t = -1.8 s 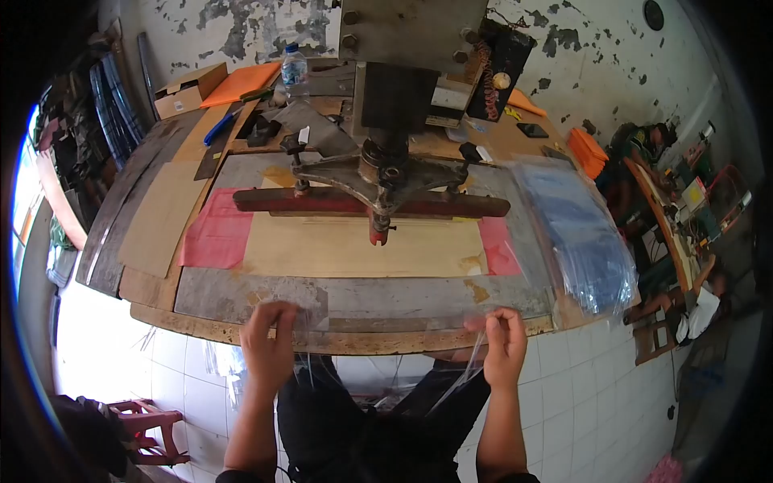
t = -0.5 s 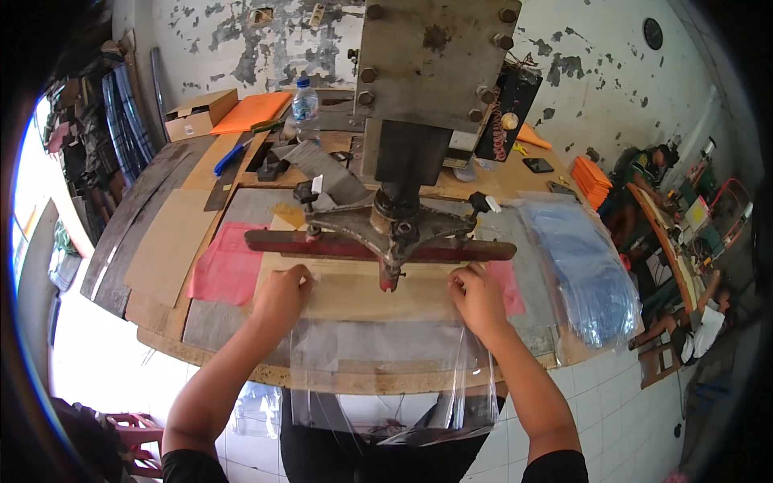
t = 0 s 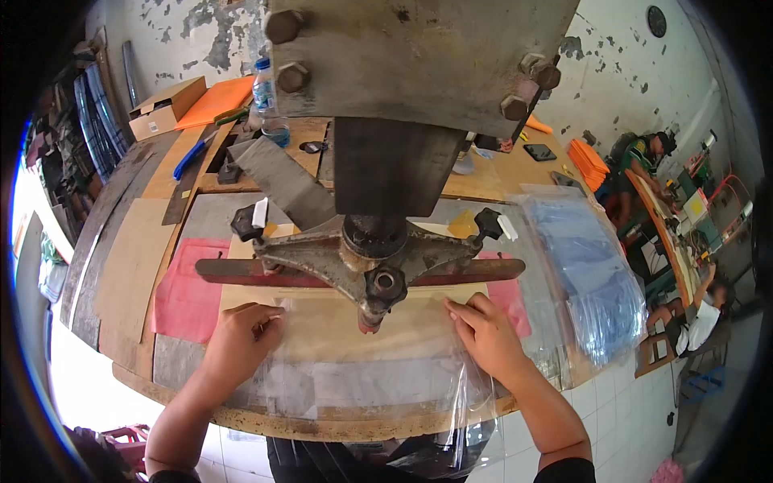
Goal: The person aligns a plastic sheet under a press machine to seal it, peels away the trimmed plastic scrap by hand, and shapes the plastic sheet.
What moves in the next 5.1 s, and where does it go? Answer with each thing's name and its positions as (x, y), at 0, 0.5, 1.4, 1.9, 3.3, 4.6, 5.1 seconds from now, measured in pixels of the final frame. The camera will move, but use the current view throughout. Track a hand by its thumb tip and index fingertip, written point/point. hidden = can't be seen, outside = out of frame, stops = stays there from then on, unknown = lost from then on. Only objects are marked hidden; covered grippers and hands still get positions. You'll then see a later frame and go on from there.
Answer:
clear plastic sheet: (374, 377) (378, 372) (363, 376) (362, 372) (359, 371) (366, 374) (368, 374)
left hand: (278, 327)/(277, 316) (283, 317)/(284, 306) (279, 319)/(283, 303) (281, 319)/(272, 300) (282, 318)/(274, 302) (282, 333)/(280, 318) (282, 331)/(280, 315)

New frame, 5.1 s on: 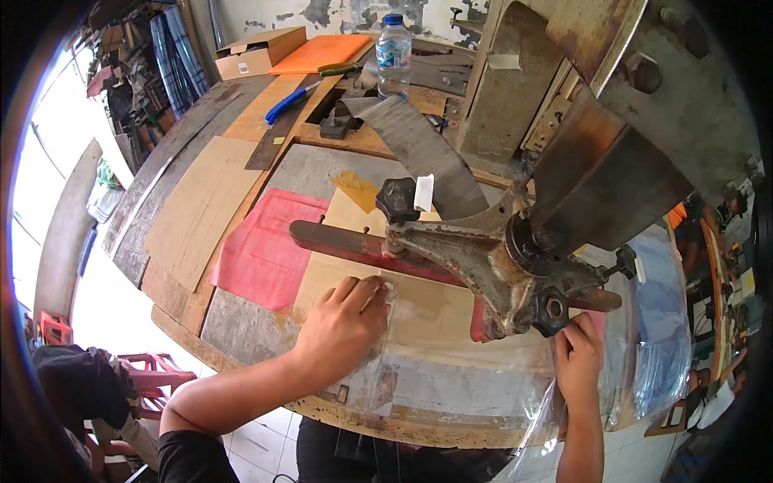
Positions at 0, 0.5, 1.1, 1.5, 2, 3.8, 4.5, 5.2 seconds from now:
clear plastic sheet: (459, 380) (460, 381) (467, 390) (472, 396) (451, 418) (459, 426) (460, 421) (462, 410)
left hand: (377, 316)/(380, 298) (384, 314)/(385, 295) (384, 310)/(385, 293) (379, 339)/(376, 327) (364, 393)/(360, 367) (362, 391)/(364, 368) (362, 392)/(363, 368) outside/(374, 480)
right hand: (560, 331)/(559, 321) (559, 330)/(557, 314) (559, 333)/(558, 315) (561, 348)/(560, 333) (577, 387)/(581, 373) unknown

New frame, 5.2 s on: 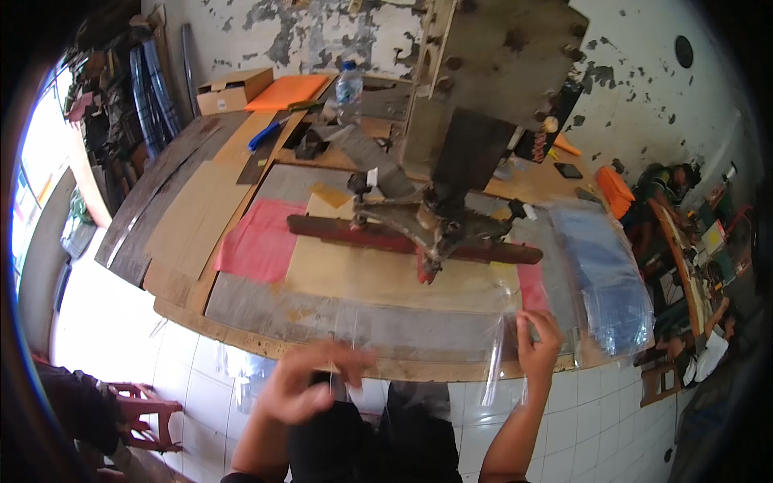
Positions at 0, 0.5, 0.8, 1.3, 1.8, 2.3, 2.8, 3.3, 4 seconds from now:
clear plastic sheet: (429, 350) (421, 343) (422, 345) (431, 348) (431, 351) (423, 349) (429, 340) (428, 357) (413, 346)
right hand: (522, 318)/(524, 313) (523, 318)/(522, 314) (523, 319)/(522, 315) (532, 323)/(530, 325) (525, 321)/(526, 324) (514, 316)/(519, 306) (510, 295)/(514, 284) (540, 337)/(547, 316) (525, 332)/(527, 317)

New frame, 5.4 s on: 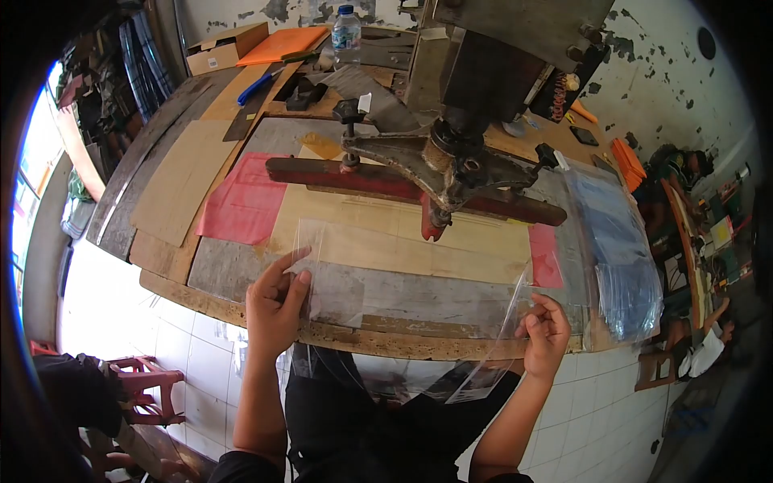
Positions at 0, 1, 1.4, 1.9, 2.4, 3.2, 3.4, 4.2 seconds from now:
clear plastic sheet: (408, 320) (397, 327) (397, 329) (397, 327) (397, 323) (393, 324) (398, 326) (408, 330)
left hand: (305, 273)/(307, 256) (305, 283)/(312, 276) (308, 284)/(311, 275) (301, 281)/(307, 266) (294, 278)/(300, 253) (291, 273)/(290, 247) (293, 276)/(293, 252) (309, 291)/(298, 288)

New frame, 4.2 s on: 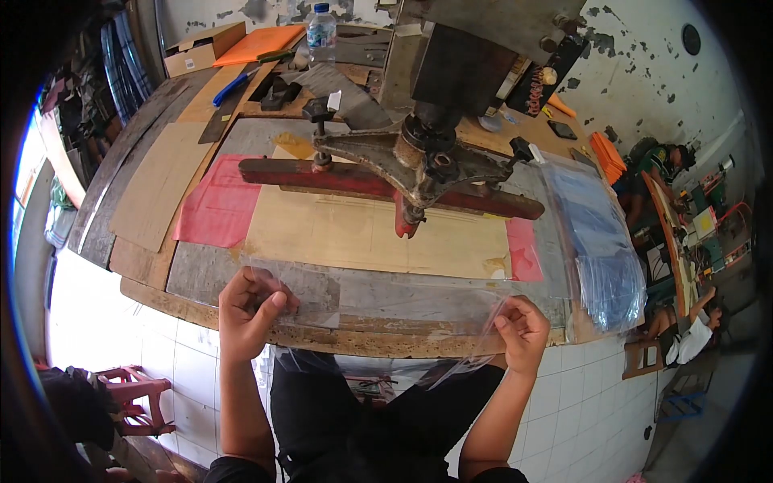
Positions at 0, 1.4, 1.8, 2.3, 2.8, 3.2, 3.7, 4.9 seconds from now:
clear plastic sheet: (384, 328) (386, 331) (393, 339) (444, 396) (661, 332) (674, 384) (659, 391) (407, 462)
left hand: (283, 293)/(273, 290) (284, 296)/(274, 294) (289, 308)/(279, 304) (320, 332)/(311, 324) (482, 419)/(487, 389) (503, 453)/(512, 430) (496, 444)/(503, 445) (316, 476)/(342, 475)
right hand: (497, 318)/(503, 299) (499, 316)/(504, 294) (495, 322)/(501, 291) (552, 399)/(564, 390) unknown

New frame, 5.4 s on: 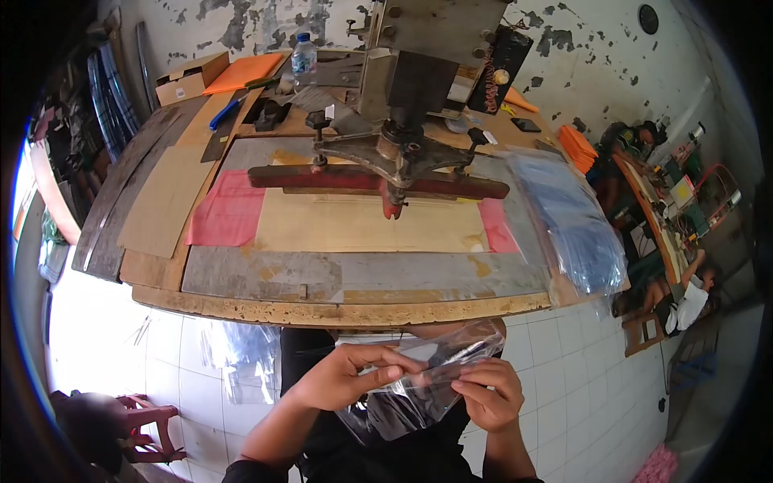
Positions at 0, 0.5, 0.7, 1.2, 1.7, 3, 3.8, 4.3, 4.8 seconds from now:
clear plastic sheet: (417, 380) (399, 372) (400, 371) (398, 364) (402, 364) (428, 361) (416, 346) (390, 317) (393, 302)
left hand: (400, 373)/(418, 369) (423, 388)/(439, 378) (416, 387)/(428, 371) (418, 382)/(428, 364) (419, 381)/(428, 366) (345, 359)/(337, 353) (335, 310)/(331, 265) (313, 267)/(307, 228) (313, 269)/(306, 238)
right hand: (452, 383)/(454, 385) (436, 395)/(444, 352) (426, 387)/(429, 348) (424, 375)/(428, 349) (427, 370)/(434, 351) (535, 332)/(536, 329) (511, 282)/(510, 282) (470, 246)/(469, 243) (474, 246)/(470, 244)

